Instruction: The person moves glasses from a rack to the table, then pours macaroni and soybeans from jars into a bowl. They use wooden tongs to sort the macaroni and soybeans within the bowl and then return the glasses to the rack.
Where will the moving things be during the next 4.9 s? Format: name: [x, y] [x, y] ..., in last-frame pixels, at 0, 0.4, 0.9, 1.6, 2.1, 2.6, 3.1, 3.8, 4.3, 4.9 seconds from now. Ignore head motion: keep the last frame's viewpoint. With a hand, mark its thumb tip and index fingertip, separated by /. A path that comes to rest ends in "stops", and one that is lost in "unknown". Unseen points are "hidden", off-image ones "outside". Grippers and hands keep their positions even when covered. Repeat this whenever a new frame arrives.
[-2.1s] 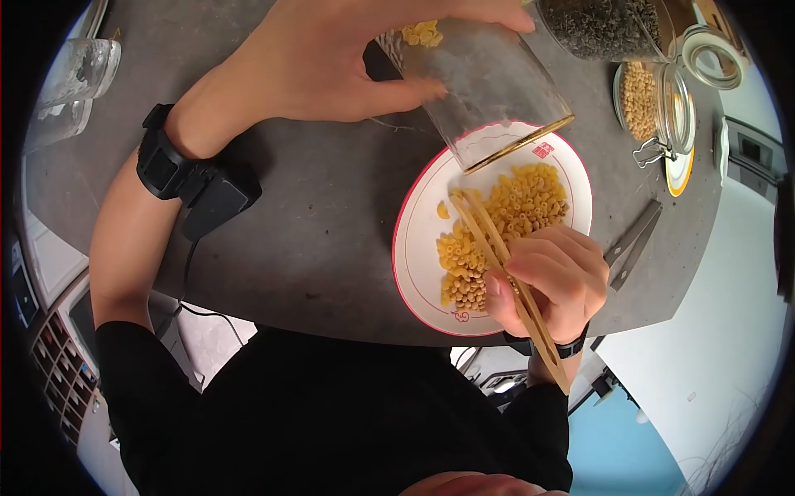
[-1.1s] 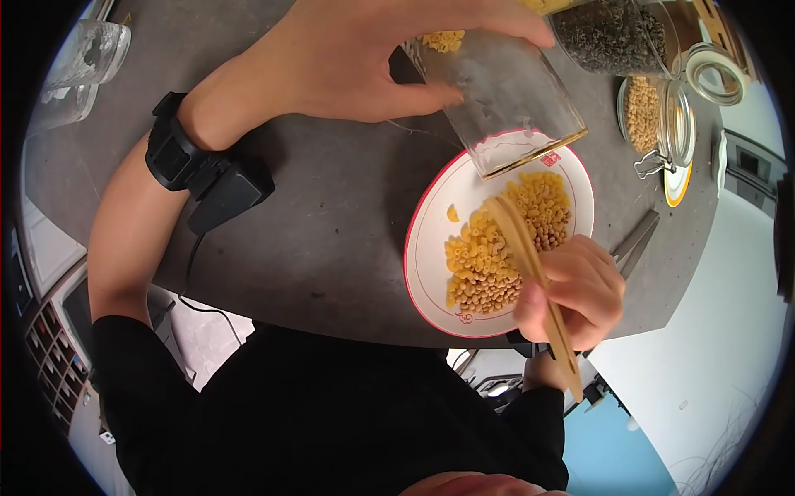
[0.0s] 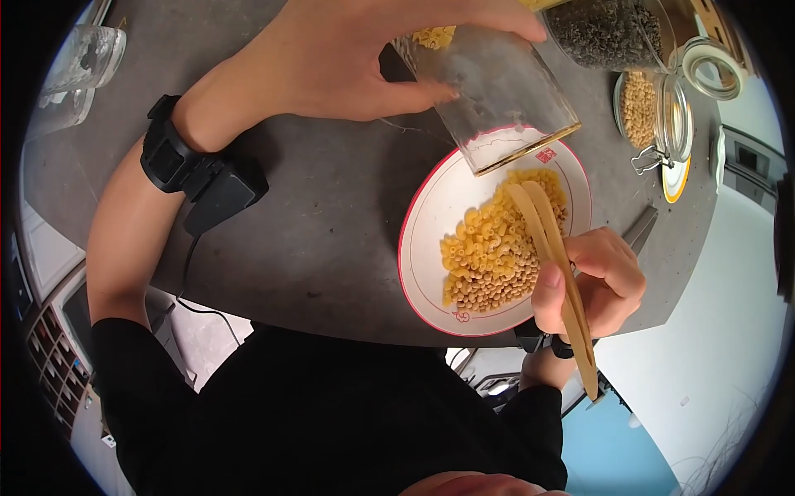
wooden tongs: [560, 279] [550, 270] [569, 283] [558, 277] [551, 284] [560, 282] [563, 287] [549, 285] [544, 286] [547, 303]
left hand: [444, 66]/[541, 38] [447, 63]/[534, 35] [445, 59]/[530, 35] [446, 65]/[538, 37] [446, 60]/[527, 32] [449, 64]/[534, 34] [438, 60]/[524, 29] unknown
right hand: [534, 253]/[581, 250] [527, 238]/[561, 241] [545, 277]/[599, 268] [534, 249]/[573, 253] [523, 265]/[572, 259] [532, 279]/[587, 281] [539, 258]/[583, 258] [516, 260]/[560, 262] [517, 275]/[562, 273] [522, 278]/[560, 269]

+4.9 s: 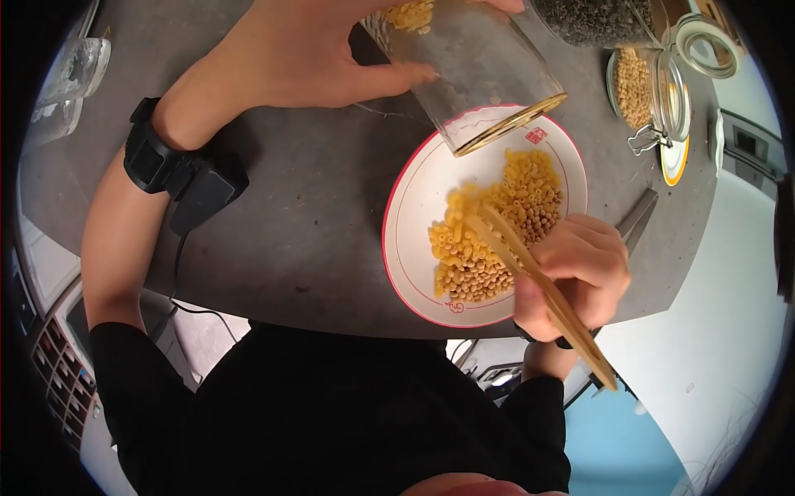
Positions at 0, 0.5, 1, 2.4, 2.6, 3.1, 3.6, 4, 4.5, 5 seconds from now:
wooden tongs: [543, 290] [538, 278] [560, 268] [527, 317] [526, 317] [525, 310] [530, 316] [531, 317] [540, 302] [580, 265]
left hand: [422, 43]/outside [436, 58]/[508, 4] [439, 60]/[508, 3] [428, 49]/[502, 2] [424, 44]/outside [421, 45]/outside [419, 41]/[503, 1] [419, 41]/[503, 2] [418, 41]/[504, 2] [427, 46]/[519, 8]
right hand: [516, 265]/[556, 254] [516, 266]/[549, 264] [543, 257]/[574, 252] [495, 297]/[528, 297] [494, 297]/[526, 299] [494, 287]/[525, 291] [510, 281]/[528, 291] [508, 282]/[523, 295] [515, 272]/[541, 283] [584, 263]/[612, 254]

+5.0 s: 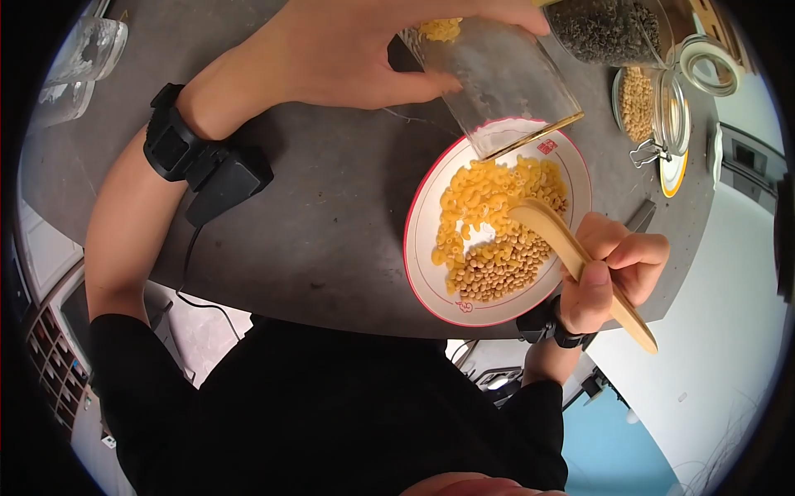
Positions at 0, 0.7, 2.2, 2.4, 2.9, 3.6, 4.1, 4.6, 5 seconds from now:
wooden tongs: [585, 268] [551, 259] [617, 204] [611, 206] [599, 204] [626, 236] [584, 232] [603, 239] [585, 228]
left hand: [453, 56]/[544, 30] [456, 64]/[532, 22] [446, 69]/[536, 28] [448, 71]/[538, 32] [451, 75]/[533, 27] [455, 74]/[532, 24] [464, 69]/[544, 19] stops
right hand: [589, 266]/[614, 259] [526, 224]/[564, 227] [575, 224]/[565, 182] [551, 204]/[562, 166] [537, 214]/[553, 177] [553, 234]/[590, 197] [517, 223]/[545, 190] [531, 232]/[566, 198] [512, 227]/[536, 200]

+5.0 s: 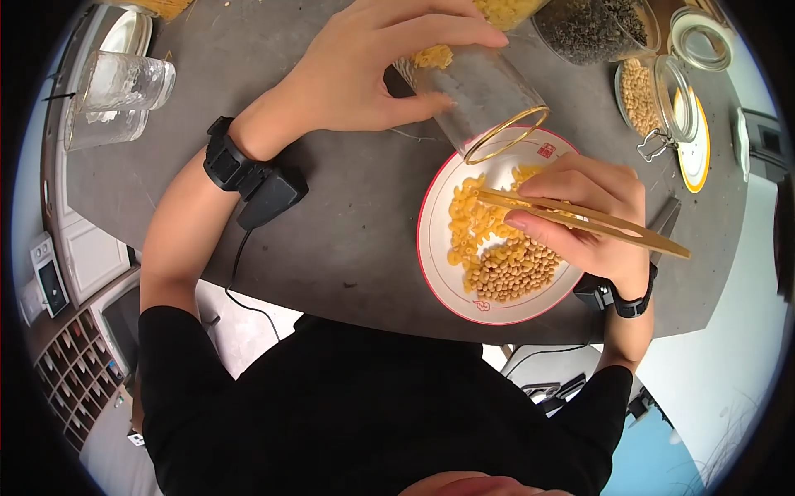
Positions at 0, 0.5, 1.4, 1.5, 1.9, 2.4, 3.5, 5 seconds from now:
wooden tongs: [580, 218] [612, 204] [567, 232] [568, 228] [569, 228] [607, 205] [560, 241] [566, 237]
right hand: [511, 223]/[530, 196] [543, 206]/[573, 167] [507, 241]/[521, 193] [506, 242]/[518, 193] [511, 235]/[518, 195] [539, 227]/[568, 172] [495, 247]/[505, 208] [501, 241]/[515, 197]

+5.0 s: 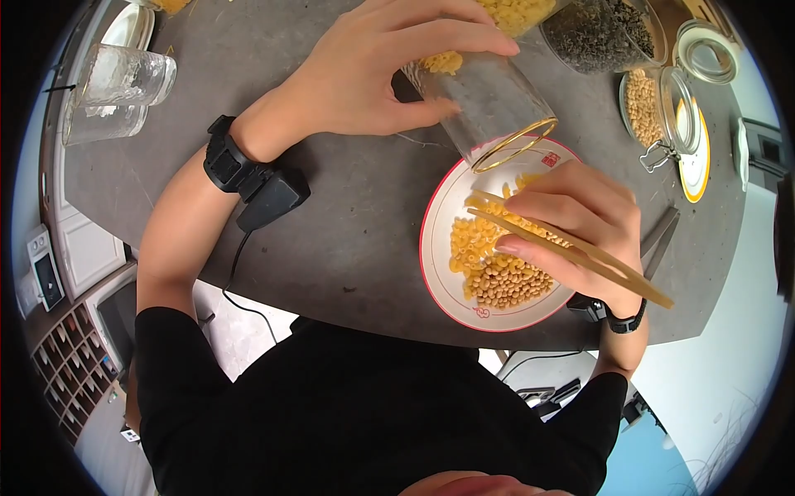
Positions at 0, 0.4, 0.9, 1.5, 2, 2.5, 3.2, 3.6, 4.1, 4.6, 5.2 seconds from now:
wooden tongs: [569, 248] [591, 254] [581, 240] [567, 255] [621, 233] [575, 251] [588, 265] [572, 243] [612, 238] [557, 269] [615, 243]
right hand: [504, 250]/[520, 207] [524, 260]/[549, 212] [517, 252]/[533, 208] [501, 263]/[514, 222] [540, 259]/[572, 207] [509, 265]/[520, 228] [519, 276]/[540, 229] [500, 261]/[515, 226] [540, 253]/[574, 197] [496, 265]/[505, 232] [546, 257]/[582, 206]

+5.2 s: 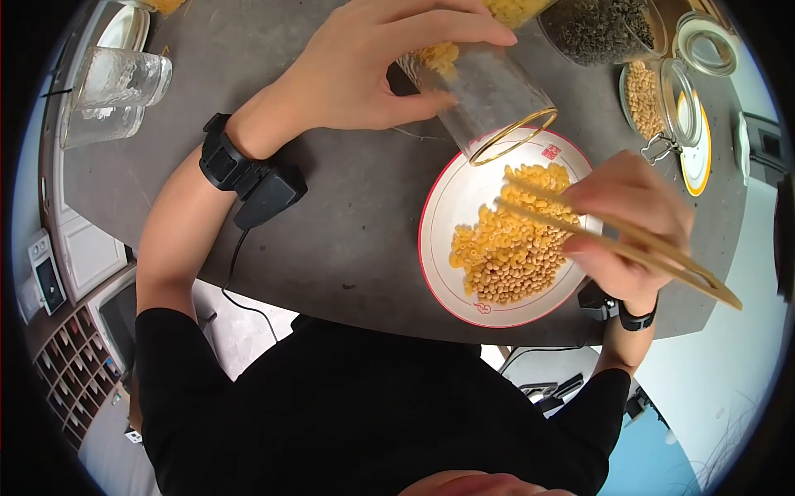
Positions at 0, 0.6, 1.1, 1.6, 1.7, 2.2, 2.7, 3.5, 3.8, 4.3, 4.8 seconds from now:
wooden tongs: [619, 237] [570, 257] [609, 240] [564, 263] [563, 264] [575, 264] [562, 262] [588, 255] [581, 279] [557, 269] [572, 272]
right hand: [548, 251]/[584, 199] [504, 255]/[522, 221] [532, 251]/[561, 201] [495, 280]/[506, 232] [493, 277]/[503, 233] [504, 271]/[516, 237] [500, 281]/[504, 236] [517, 273]/[529, 225] [515, 292]/[531, 238] [490, 284]/[498, 237] [511, 278]/[524, 235]

